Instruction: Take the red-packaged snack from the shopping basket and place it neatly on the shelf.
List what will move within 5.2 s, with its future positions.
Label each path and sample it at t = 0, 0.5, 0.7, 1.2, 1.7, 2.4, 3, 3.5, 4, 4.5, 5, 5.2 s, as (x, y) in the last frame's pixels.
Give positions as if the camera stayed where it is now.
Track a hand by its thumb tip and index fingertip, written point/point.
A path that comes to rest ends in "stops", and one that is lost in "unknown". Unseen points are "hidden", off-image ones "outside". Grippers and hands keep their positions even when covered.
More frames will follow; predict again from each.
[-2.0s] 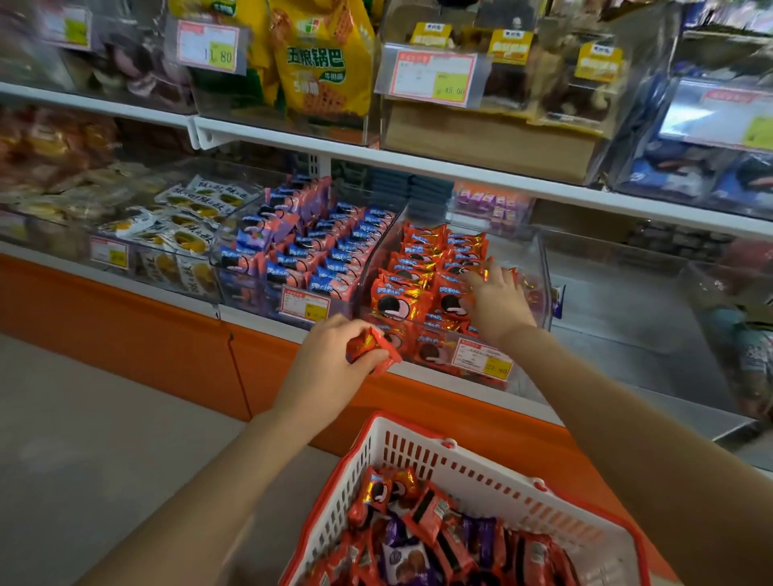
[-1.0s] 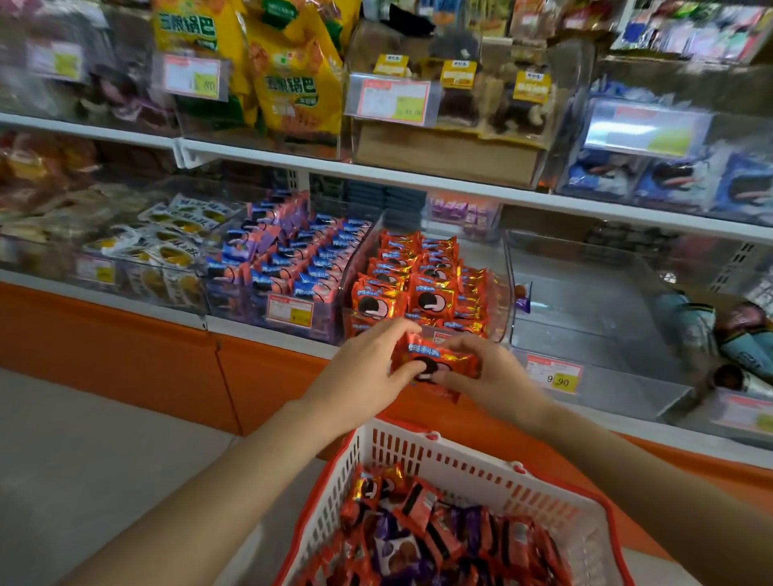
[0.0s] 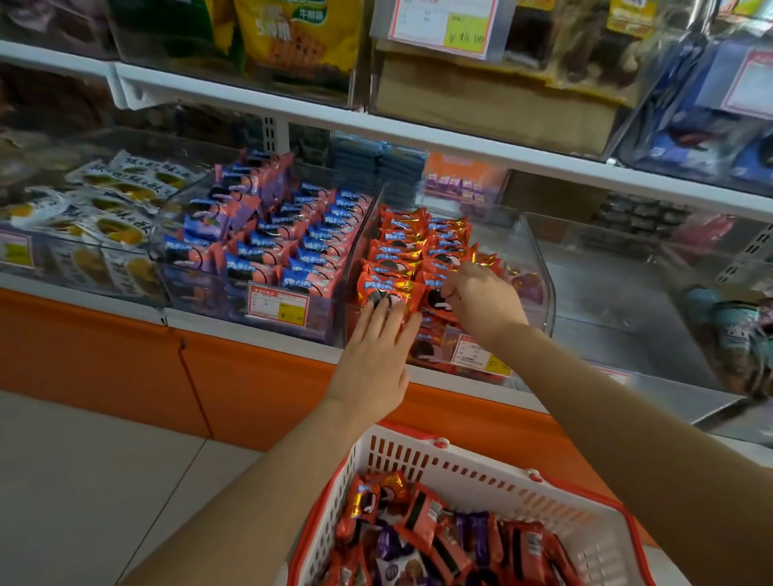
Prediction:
red Oreo snack packet: (525, 552) (525, 552) (525, 552) (525, 552) (515, 541) (529, 503) (632, 513) (748, 581) (623, 448) (475, 293) (439, 307) (441, 308)
red Oreo snack packet: (420, 517) (420, 517) (420, 517) (420, 517) (432, 514) (500, 496) (541, 528) outside (520, 454) (427, 352) (425, 362) (424, 357)
left hand: (409, 349)/(422, 295) (428, 386)/(444, 341) (449, 468)/(463, 447) (428, 542)/(442, 492) (430, 546)/(442, 518) (511, 506)/(511, 495) (578, 545)/(536, 480) outside/(651, 543) (540, 473)/(540, 437) (424, 352)/(432, 316) (417, 363)/(426, 333) (419, 354)/(424, 320)
right hand: (455, 291)/(444, 283) (502, 387)/(495, 373) (538, 473)/(530, 462) (529, 571)/(539, 527) (515, 553)/(524, 532) (518, 521)/(533, 487) (636, 533)/(647, 500) outside (629, 477)/(643, 429) (487, 299)/(493, 268) (442, 309)/(439, 279) (442, 304)/(449, 269)

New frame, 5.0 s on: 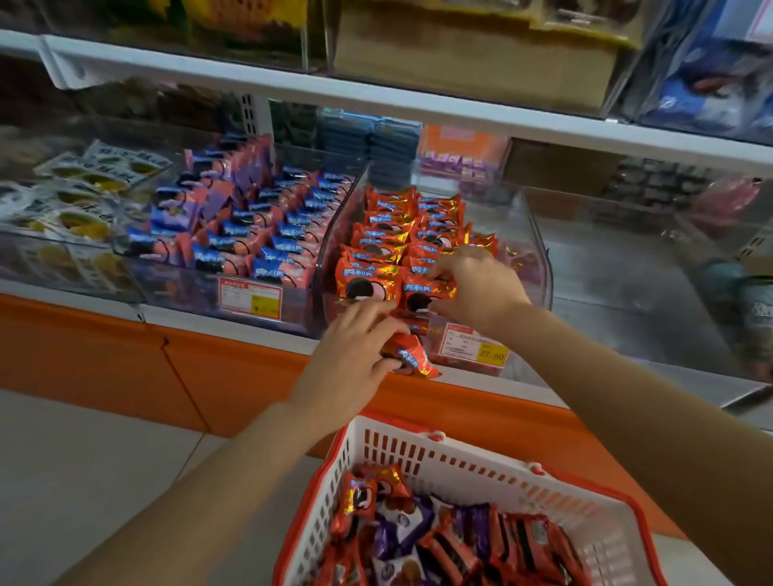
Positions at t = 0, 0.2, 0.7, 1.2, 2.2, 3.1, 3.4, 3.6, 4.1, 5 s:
red Oreo snack packet: (411, 354) (408, 350) (434, 296) (421, 301) (425, 306) stops
red Oreo snack packet: (507, 541) (507, 541) (507, 541) (507, 541) (507, 541) (508, 540) (516, 469) (507, 443) (484, 416) (497, 223)
red Oreo snack packet: (449, 553) (449, 553) (449, 553) (449, 553) (449, 553) (470, 514) (493, 482) (488, 448) (462, 420) (421, 209)
left hand: (400, 356)/(410, 324) (401, 346)/(407, 309) (409, 318)/(394, 286) (387, 362)/(380, 305) (442, 539)/(466, 507) (484, 526)/(469, 474) (513, 486)/(490, 451) (505, 452)/(502, 435) (471, 423)/(490, 431) (408, 222)/(407, 196)
right hand: (430, 296)/(426, 264) (429, 290)/(436, 252) (444, 304)/(449, 275) (427, 299)/(424, 280) (544, 526)/(542, 492) (517, 534)/(521, 511) (518, 479)/(530, 476) (524, 474)/(526, 452) (491, 445)/(510, 385) (488, 228)/(512, 206)

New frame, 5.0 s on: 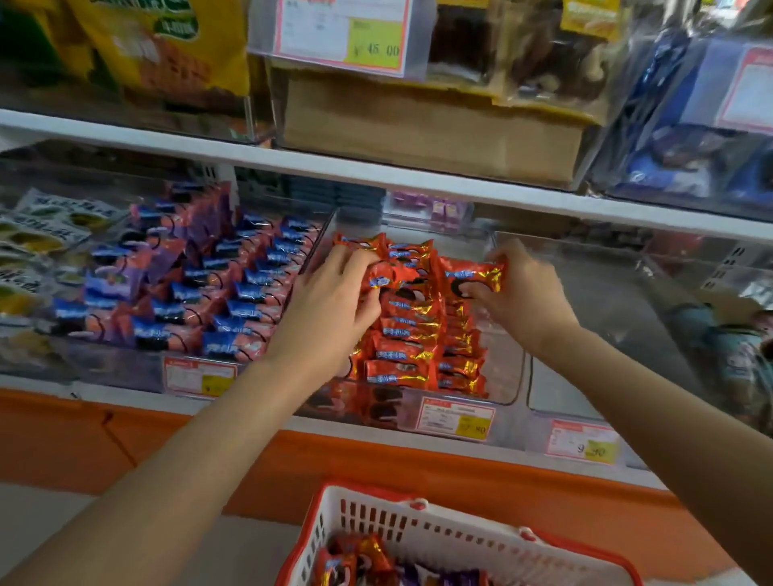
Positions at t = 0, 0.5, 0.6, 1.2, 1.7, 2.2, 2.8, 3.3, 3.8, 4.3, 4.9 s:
red Oreo snack packet: (471, 278) (453, 263) (451, 260) (447, 258) hidden hidden hidden hidden (454, 256) stops
red Oreo snack packet: (389, 275) (389, 284) (390, 284) (390, 289) (382, 269) (431, 258) (448, 268) (451, 271) (454, 280) stops
left hand: (376, 289)/(374, 260) (380, 289)/(383, 261) (378, 289)/(382, 262) (382, 292)/(387, 264) (381, 263)/(375, 244) (414, 267)/(414, 252) (409, 309)/(408, 284) (407, 312)/(406, 286) (405, 311)/(399, 285) (416, 424)/(431, 380) outside/(413, 575)
right hand: (461, 287)/(485, 262) (464, 258)/(472, 236) (464, 257)/(467, 240) (457, 261)/(457, 249) (427, 285)/(425, 242) (427, 270)/(427, 259) (464, 270)/(456, 249) (467, 258)/(453, 243) (466, 295)/(457, 271) (521, 455)/(488, 392) outside

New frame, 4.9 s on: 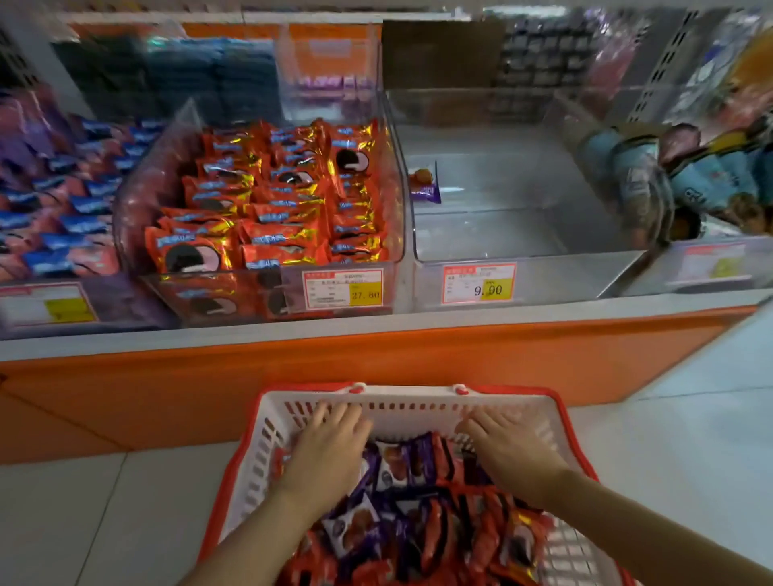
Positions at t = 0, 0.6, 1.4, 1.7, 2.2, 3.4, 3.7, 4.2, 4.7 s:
red Oreo snack packet: (448, 459) (444, 458) (433, 405) (434, 410) (397, 329) (347, 166) (345, 164) hidden hidden
red Oreo snack packet: (281, 464) (311, 468) (395, 409) (354, 372) (253, 320) (226, 169) (230, 178) (230, 185) (177, 155)
left hand: (339, 483)/(356, 448) (291, 472)/(326, 433) (432, 421)/(400, 374) (370, 385)/(365, 354) (302, 330)/(262, 278) (247, 195)/(217, 158) (252, 197)/(227, 157) (251, 198)/(234, 158) (224, 178)/(168, 128)
right hand: (479, 454)/(457, 434) (440, 472)/(446, 428) (431, 430)/(434, 386) (420, 392)/(429, 371) (385, 337)/(398, 293) (360, 161)/(362, 145) (357, 161)/(350, 129) (225, 156)/(228, 170) (240, 193)/(222, 125)

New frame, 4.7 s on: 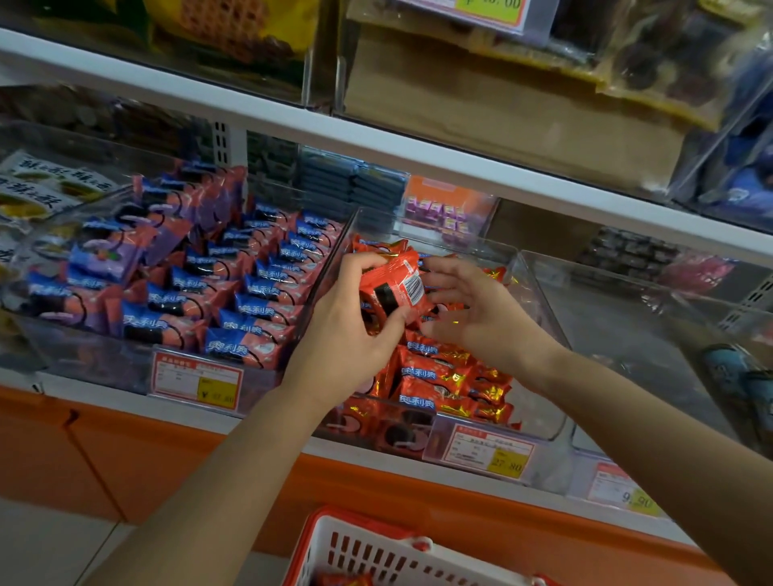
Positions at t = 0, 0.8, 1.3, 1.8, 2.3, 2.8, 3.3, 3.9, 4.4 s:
red Oreo snack packet: (394, 288) (451, 297) (494, 289) (481, 311) (479, 313) (485, 323) stops
left hand: (411, 309)/(392, 263) (438, 344)/(441, 295) (415, 338)/(405, 350) (414, 342)/(406, 352) (416, 338)/(407, 348) (394, 370)/(404, 350) (363, 530)/(401, 474) outside outside
right hand: (414, 324)/(415, 259) (445, 311)/(447, 291) (512, 291)/(509, 262) (488, 306)/(474, 285) (477, 308)/(473, 291) (508, 350)/(500, 322) outside/(535, 535) outside outside

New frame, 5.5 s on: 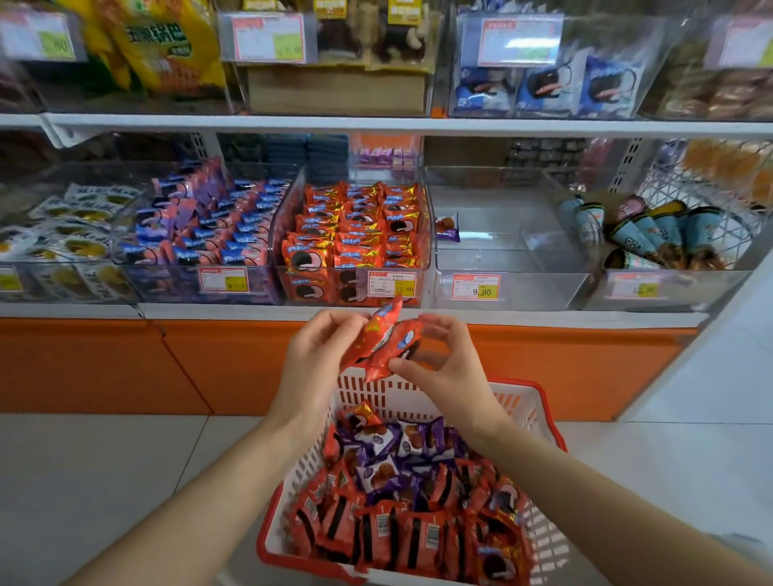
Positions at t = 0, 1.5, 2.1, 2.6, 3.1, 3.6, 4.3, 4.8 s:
red Oreo snack packet: (394, 349) (421, 230) (393, 218) (394, 221) (383, 216) (382, 207) stops
red Oreo snack packet: (372, 332) (326, 215) (316, 202) (322, 213) (323, 214) (324, 208) (394, 202) (390, 227)
left hand: (366, 316)/(372, 325) (344, 222)/(322, 207) (335, 205)/(311, 199) (341, 216)/(319, 210) (343, 216)/(320, 209) (336, 213)/(317, 202) (368, 249)/(366, 243) (365, 254)/(363, 254)
right hand: (388, 360)/(413, 318) (413, 233)/(417, 220) (402, 218)/(396, 207) (407, 215)/(401, 206) (393, 218)/(380, 201) (393, 216)/(376, 191) (399, 205)/(401, 192) (404, 225)/(395, 208)

